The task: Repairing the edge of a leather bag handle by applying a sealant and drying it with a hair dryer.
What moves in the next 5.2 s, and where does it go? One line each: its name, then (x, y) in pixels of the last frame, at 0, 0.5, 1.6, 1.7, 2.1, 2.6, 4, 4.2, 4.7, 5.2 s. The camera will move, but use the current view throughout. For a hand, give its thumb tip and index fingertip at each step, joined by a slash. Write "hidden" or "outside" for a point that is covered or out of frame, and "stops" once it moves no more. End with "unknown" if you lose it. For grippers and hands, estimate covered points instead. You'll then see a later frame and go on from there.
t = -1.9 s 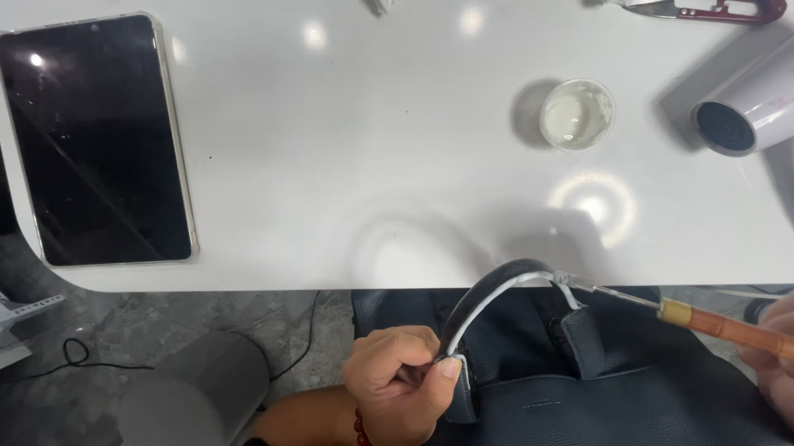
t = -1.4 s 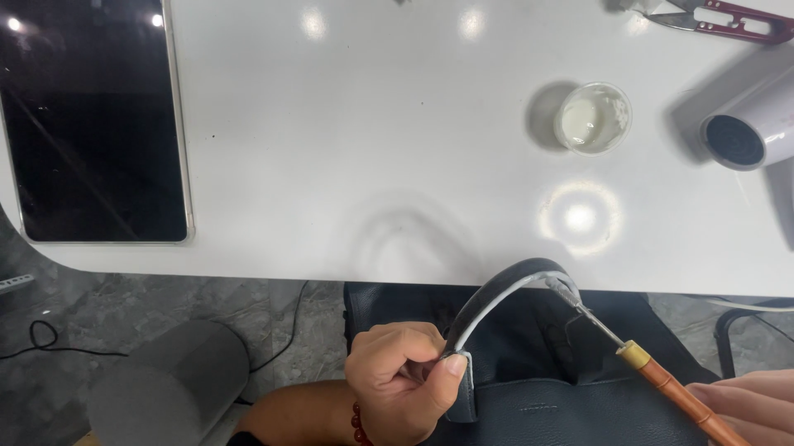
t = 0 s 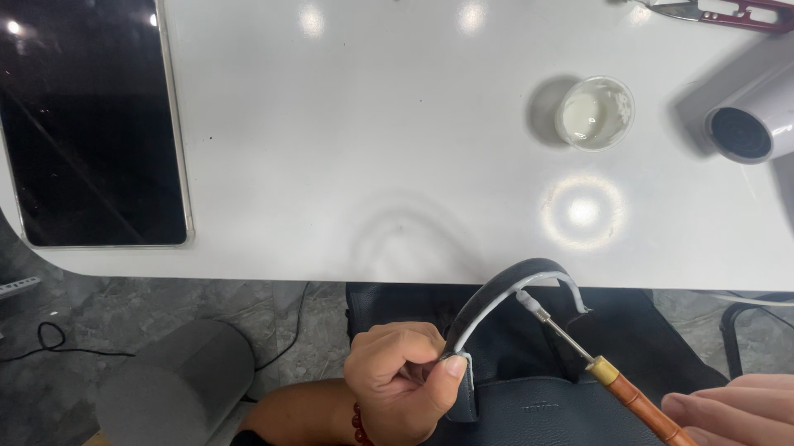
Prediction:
wooden-handled edge paint applicator: (615, 383) (624, 373) (631, 374) (624, 376) (623, 375) (638, 371) (596, 380) (602, 372) (597, 378) (592, 384)
right hand: outside/(673, 415) (693, 426)/(680, 405) (692, 431)/(686, 408) (697, 437)/(681, 410) (693, 436)/(680, 408) (697, 425)/(693, 408) (666, 442)/(666, 423) (663, 441)/(664, 417) (672, 442)/(662, 419) (674, 443)/(656, 419)

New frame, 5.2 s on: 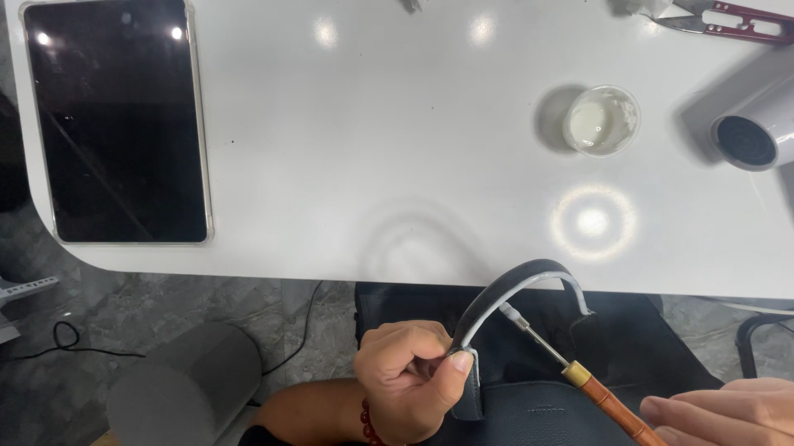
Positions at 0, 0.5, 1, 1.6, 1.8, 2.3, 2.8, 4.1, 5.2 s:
dark navy leather bag: (541, 384) (538, 385) (539, 388) (559, 401) (564, 416) (570, 425) (580, 427) (577, 431) (560, 407)
wooden-handled edge paint applicator: (592, 389) (588, 390) (587, 387) outside outside (718, 157) (691, 175) (688, 161) (688, 161)
left hand: (467, 349)/(448, 366) (464, 349)/(444, 369) (465, 343)/(442, 367) (451, 324)/(449, 338) (455, 325)/(459, 327) (469, 320)/(473, 315) (481, 299)/(488, 298) (481, 321)/(480, 324) (465, 291)/(475, 312)
right hand: outside/(657, 425) (679, 445)/(658, 424) (662, 436)/(644, 420) (760, 393)/(745, 370) outside (734, 204)/(745, 181) (722, 213)/(731, 192) (680, 371)/(644, 333) (668, 324)/(605, 284)

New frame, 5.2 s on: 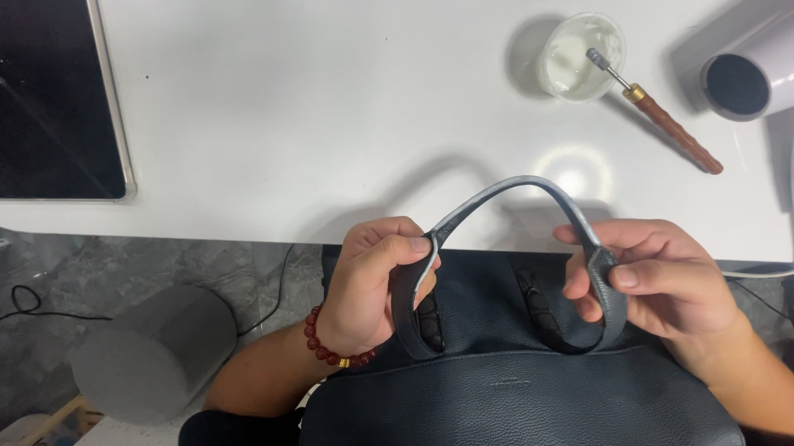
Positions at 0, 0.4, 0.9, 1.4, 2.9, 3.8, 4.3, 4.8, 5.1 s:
dark navy leather bag: (511, 359) (511, 350) (483, 348) (472, 350) (462, 335) (458, 345) (479, 347) (519, 333) (523, 333)
crumpled white tissue: outside outside (557, 97) (475, 292) (451, 254) (450, 260) (485, 267) (714, 256) (696, 268)
left hand: (418, 241)/(427, 263) (420, 252)/(430, 271) (385, 250)/(392, 269) (413, 267)/(410, 287) (421, 298)/(412, 316) (423, 302)/(412, 318) (424, 292)/(419, 308) (413, 265)/(421, 276) (416, 264)/(414, 281)
right hand: (627, 275)/(567, 237) (739, 50)/(741, 19) unknown

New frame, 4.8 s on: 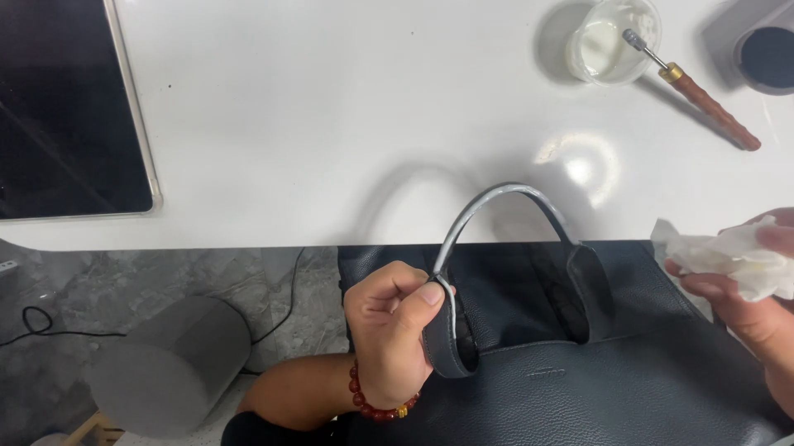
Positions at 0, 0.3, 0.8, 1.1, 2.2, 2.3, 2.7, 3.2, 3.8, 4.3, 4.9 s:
dark navy leather bag: (543, 353) (548, 354) (534, 353) (533, 366) (479, 376) (478, 376) (483, 375) (502, 373) (523, 371) (523, 370) (529, 378)
crumpled white tissue: (726, 258) (710, 272) (742, 175) (740, 131) (497, 295) (487, 308) (465, 308) (503, 339) (560, 323) (555, 269) (548, 292)
left hand: (431, 288)/(439, 299) (434, 288)/(433, 305) (442, 291)/(440, 297) (452, 337)/(444, 322) (445, 325)/(442, 330) (447, 325)/(442, 327) (444, 321)/(440, 324) (443, 318)/(441, 309) (443, 319)/(446, 303) (457, 321)/(466, 304) (505, 323)/(518, 319)
right hand: (718, 285)/(689, 272) (712, 276)/(692, 258) (713, 190)/(698, 197) (761, 147)/(758, 126) (531, 324)/(467, 275) (513, 333)/(458, 301) (492, 344)/(427, 329) (540, 368)/(489, 361) (583, 365)/(542, 352) (559, 313)/(525, 305) (553, 339)/(515, 334)

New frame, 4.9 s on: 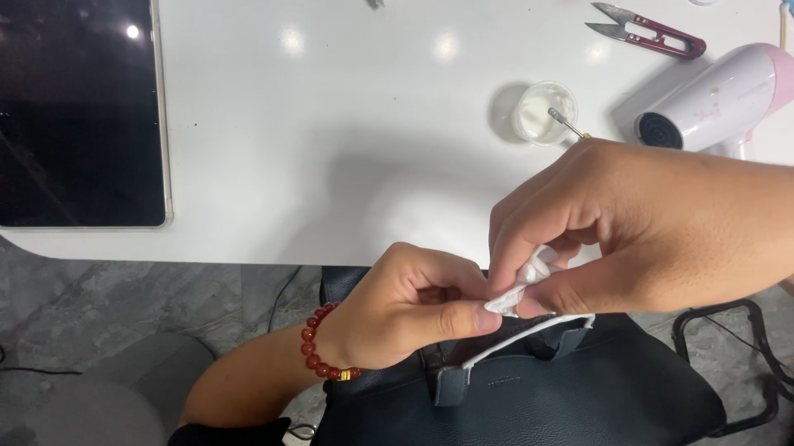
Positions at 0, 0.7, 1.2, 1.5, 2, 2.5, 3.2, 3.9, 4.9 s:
dark navy leather bag: (506, 369) (509, 372) (515, 367) (518, 364) (523, 364) (524, 362) (529, 359) (534, 358) (543, 354)
crumpled white tissue: (524, 281) (555, 312) (550, 305) (556, 304) (569, 301) (573, 299) (582, 295) (592, 288) (594, 284)
left hand: (486, 320)/(497, 320) (499, 330)/(509, 333) (494, 312)/(504, 325) (495, 311)/(504, 325) (492, 311)/(504, 321) (488, 307)/(500, 319) (483, 302)/(493, 315) (473, 293)/(488, 307) (455, 282)/(470, 295)
right hand: (527, 319)/(497, 317) (559, 352)/(527, 346) (567, 328)/(542, 335) (574, 321)/(548, 328) (583, 317)/(557, 324) (585, 313)/(563, 324) (593, 306)/(573, 317) (602, 299)/(580, 309) (602, 293)/(578, 302)

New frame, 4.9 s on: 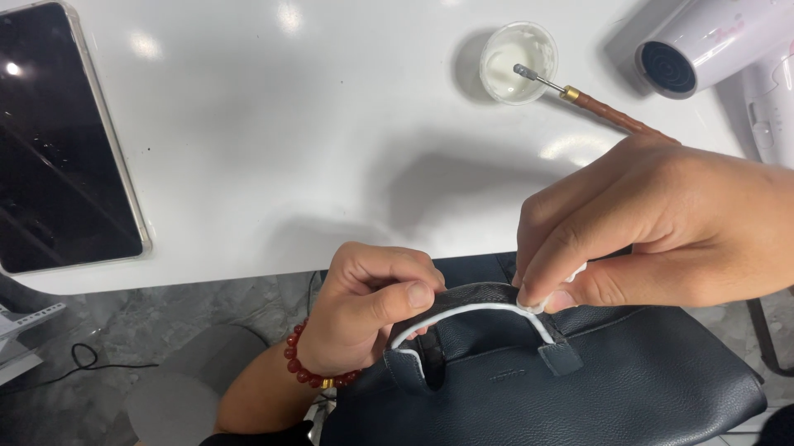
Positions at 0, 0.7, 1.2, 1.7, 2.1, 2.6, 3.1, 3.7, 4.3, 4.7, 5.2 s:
dark navy leather bag: (519, 362) (521, 360) (519, 362) (514, 364) (510, 363) (514, 363) (518, 363) (519, 366) (538, 361) (543, 356) (549, 354)
crumpled white tissue: (553, 292) (556, 290) (570, 250) (536, 286) (539, 287) (549, 290) (556, 279) (563, 242) (688, 130) outside outside
left hand: (419, 290)/(438, 300) (413, 284)/(427, 304) (414, 288)/(431, 300) (420, 296)/(436, 300) (418, 293)/(434, 297) (416, 291)/(433, 295) (404, 283)/(415, 305) (392, 254)/(405, 284) (381, 233)/(406, 249) (380, 226)/(407, 238) (386, 220)/(414, 230)
right hand: (563, 302)/(536, 314) (572, 300)/(541, 315) (571, 272)/(551, 269) (541, 309)/(519, 312) (547, 304)/(523, 308) (554, 303)/(529, 308) (557, 296)/(536, 295) (564, 237)/(545, 243) (734, 117)/(743, 108) outside outside

